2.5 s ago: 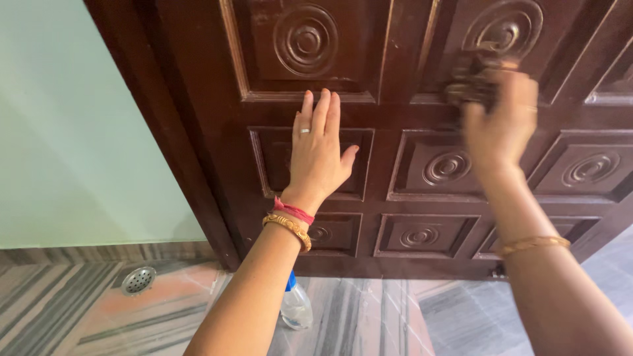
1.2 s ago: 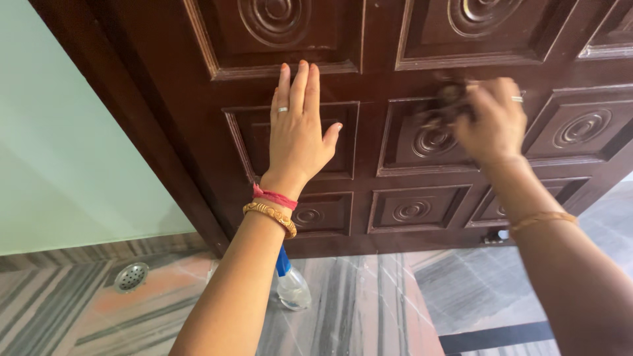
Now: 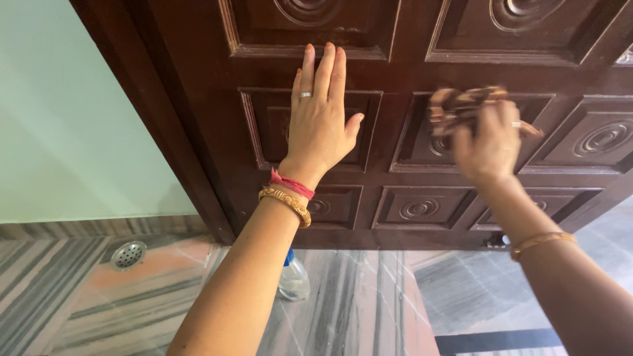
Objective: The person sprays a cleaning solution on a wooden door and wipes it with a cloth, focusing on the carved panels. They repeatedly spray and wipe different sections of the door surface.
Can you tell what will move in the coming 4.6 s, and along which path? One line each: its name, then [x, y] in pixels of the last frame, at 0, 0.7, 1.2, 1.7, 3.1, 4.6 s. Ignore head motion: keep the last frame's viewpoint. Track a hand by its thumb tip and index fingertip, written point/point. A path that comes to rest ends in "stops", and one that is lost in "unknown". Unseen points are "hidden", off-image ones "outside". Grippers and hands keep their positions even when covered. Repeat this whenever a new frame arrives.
brown patterned cloth: [465, 109] [399, 160] [376, 82] [401, 70] [375, 137] [364, 151]
left hand: [359, 116]/[339, 47] [359, 114]/[338, 50] [366, 89]/[369, 79] [342, 91]/[324, 54] [297, 102]/[283, 53] [274, 108]/[250, 49]
right hand: [468, 127]/[478, 106] [395, 175]/[406, 161] [392, 110]/[398, 55] [421, 99]/[405, 73] [393, 159]/[376, 136] [361, 171]/[346, 166]

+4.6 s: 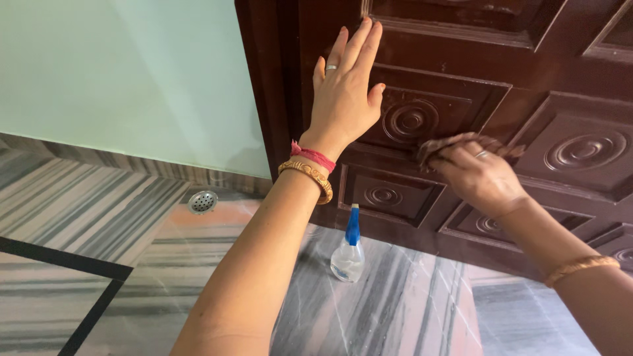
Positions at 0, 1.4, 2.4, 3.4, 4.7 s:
brown patterned cloth: [457, 147] [436, 169] [434, 186] [573, 214] outside
left hand: [378, 87]/[378, 23] [380, 92]/[369, 30] [383, 92]/[376, 31] [422, 198]/[437, 158] [448, 199]/[460, 169]
right hand: [447, 167]/[433, 159] [430, 194]/[410, 179] [445, 213]/[421, 198] [562, 222]/[590, 206] outside

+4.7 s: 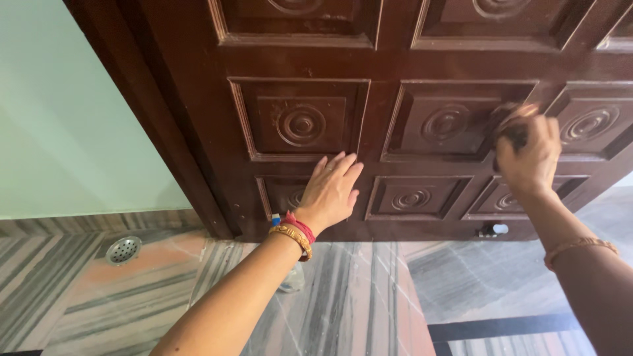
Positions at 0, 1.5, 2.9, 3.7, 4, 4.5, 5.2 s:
brown patterned cloth: [512, 126] [390, 60] outside outside outside outside outside
left hand: [355, 192]/[359, 161] [304, 118]/[284, 76] [282, 90]/[245, 31] [280, 91]/[248, 36] [302, 96]/[275, 41] [383, 112]/[370, 53] [386, 105]/[378, 61]
right hand: [502, 143]/[512, 129] [391, 82]/[404, 52] outside outside outside outside outside

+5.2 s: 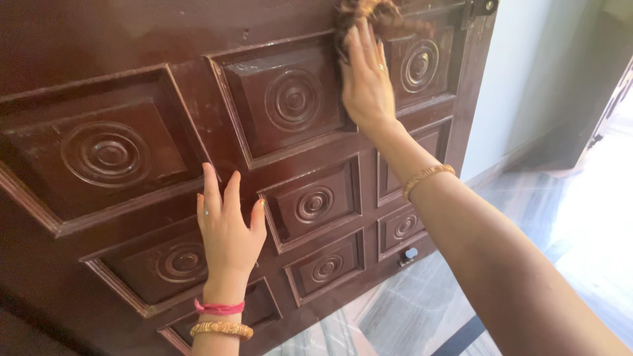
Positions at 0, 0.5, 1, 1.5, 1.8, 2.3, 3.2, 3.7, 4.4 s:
brown patterned cloth: [368, 17] [461, 40] [403, 34] [459, 28] [413, 35] [441, 43] [427, 89] [388, 120] [405, 123]
left hand: [262, 202]/[236, 173] [260, 205]/[237, 175] [259, 205]/[235, 176] [257, 209]/[234, 179] [261, 208]/[237, 177] [260, 209]/[237, 177] [264, 205]/[243, 177] [266, 202]/[245, 172] [325, 200]/[305, 157]
right hand: [347, 63]/[353, 30] [461, 61]/[461, 41] [395, 72]/[391, 47] [452, 56]/[450, 39] [407, 69]/[399, 49] [436, 76]/[435, 58] [432, 105]/[432, 99] [394, 143]/[400, 111] [392, 146]/[399, 131]

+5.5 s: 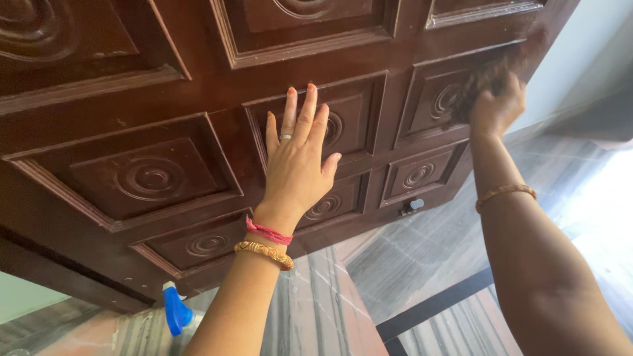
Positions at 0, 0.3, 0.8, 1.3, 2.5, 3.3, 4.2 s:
brown patterned cloth: [490, 81] [465, 110] [400, 112] [233, 95] [251, 112] [297, 175] [121, 195]
left hand: [337, 158]/[324, 107] [335, 162]/[323, 111] [301, 149]/[291, 112] [211, 160]/[169, 106] [224, 189]/[178, 132] [227, 192]/[188, 135] [115, 182]/[111, 159]
right hand: [491, 87]/[502, 67] [452, 129]/[466, 116] [399, 120]/[414, 98] [260, 134]/[245, 108] [278, 141]/[270, 119] [316, 181]/[307, 168] [130, 213]/[113, 162]

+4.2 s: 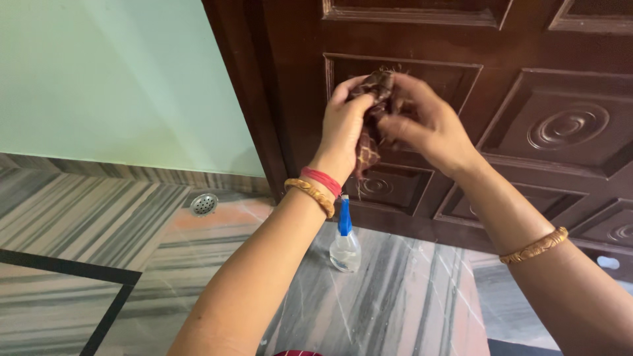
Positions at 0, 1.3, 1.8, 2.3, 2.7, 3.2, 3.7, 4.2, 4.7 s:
brown patterned cloth: [376, 107] [278, 33] [317, 161] [317, 67] [329, 135] [291, 57] [312, 151] [304, 45] [323, 157]
left hand: [372, 96]/[374, 79] [303, 61]/[275, 28] [303, 154]/[306, 145] [297, 52]/[301, 38] [322, 145]/[323, 121] [289, 62]/[295, 51] [312, 160]/[314, 142] [307, 55]/[295, 34] [318, 159]/[315, 149]
right hand: [390, 121]/[393, 79] [441, 70]/[453, 33] [434, 84]/[458, 25] [438, 80]/[459, 20] [428, 82]/[451, 24] [425, 82]/[452, 26] [424, 81]/[447, 26] [436, 82]/[456, 21] [432, 84]/[452, 24]

